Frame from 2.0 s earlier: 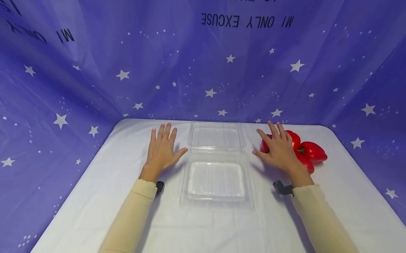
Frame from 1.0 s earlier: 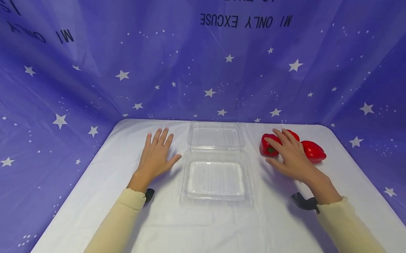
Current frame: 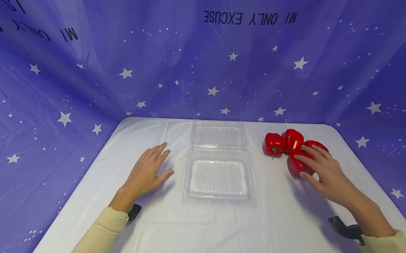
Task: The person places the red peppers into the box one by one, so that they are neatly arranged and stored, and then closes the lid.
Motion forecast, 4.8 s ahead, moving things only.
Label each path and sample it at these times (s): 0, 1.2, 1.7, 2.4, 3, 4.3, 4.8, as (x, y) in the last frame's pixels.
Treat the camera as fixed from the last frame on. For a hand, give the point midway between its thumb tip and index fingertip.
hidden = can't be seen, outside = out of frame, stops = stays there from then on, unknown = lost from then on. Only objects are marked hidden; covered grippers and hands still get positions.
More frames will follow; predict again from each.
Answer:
red bell pepper: (301, 164) (302, 163) (303, 165) (302, 169) (302, 171) (299, 171) (280, 172)
left hand: (170, 162) (187, 174) stops
right hand: (298, 169) (307, 166) (303, 169) (301, 171) (301, 175) (298, 173) (279, 175)

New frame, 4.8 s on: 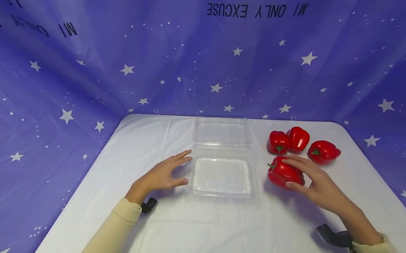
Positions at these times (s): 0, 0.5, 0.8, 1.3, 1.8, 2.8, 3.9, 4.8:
red bell pepper: (285, 174) (274, 174) (270, 172) (266, 170) (255, 172) (222, 175) (211, 167) (208, 163)
right hand: (284, 175) (272, 177) (268, 178) (263, 175) (251, 177) (215, 178) (209, 171) (208, 168)

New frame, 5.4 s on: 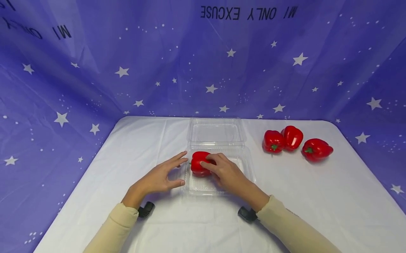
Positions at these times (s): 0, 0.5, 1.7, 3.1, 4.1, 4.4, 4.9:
red bell pepper: (273, 141) (273, 141) (273, 141) (273, 141) (273, 146) (274, 149) (272, 157)
right hand: (204, 168) (205, 167) (251, 160) (282, 144) (277, 147) (275, 148) (275, 157)

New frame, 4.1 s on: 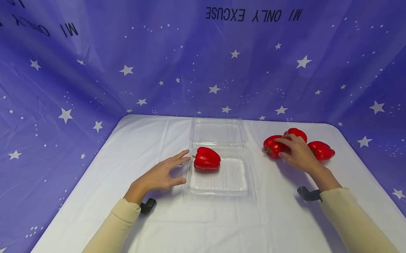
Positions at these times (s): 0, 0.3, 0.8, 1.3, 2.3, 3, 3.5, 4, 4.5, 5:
red bell pepper: (275, 147) (276, 150) (274, 158) (274, 166) (273, 168) (272, 168) (272, 165) (266, 161) (260, 158) (243, 157)
right hand: (279, 149) (277, 149) (276, 158) (273, 164) (271, 168) (270, 168) (269, 165) (264, 161) (258, 160) (240, 161)

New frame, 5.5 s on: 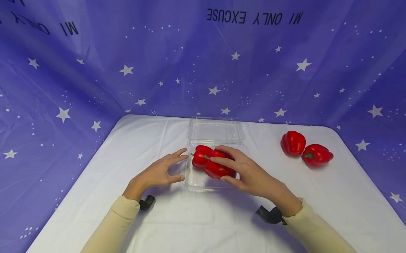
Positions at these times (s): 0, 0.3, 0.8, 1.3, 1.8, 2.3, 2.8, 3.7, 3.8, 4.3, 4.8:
red bell pepper: (220, 165) (208, 171) (207, 172) (206, 175) stops
right hand: (215, 172) (204, 178) (203, 176) (202, 178) (199, 178) (201, 178) (200, 179) (241, 168) (251, 166) (293, 160) (301, 157)

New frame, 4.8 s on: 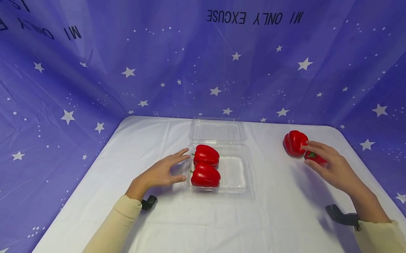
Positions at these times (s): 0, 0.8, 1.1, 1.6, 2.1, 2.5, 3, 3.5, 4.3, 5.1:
red bell pepper: (296, 143) (296, 143) (296, 143) (295, 142) (290, 144) (284, 152) (282, 158) (283, 159) (281, 159) (279, 164)
right hand: (303, 157) (300, 141) (295, 138) (293, 140) (287, 142) (284, 150) (283, 158) (283, 158) (280, 159) (279, 167)

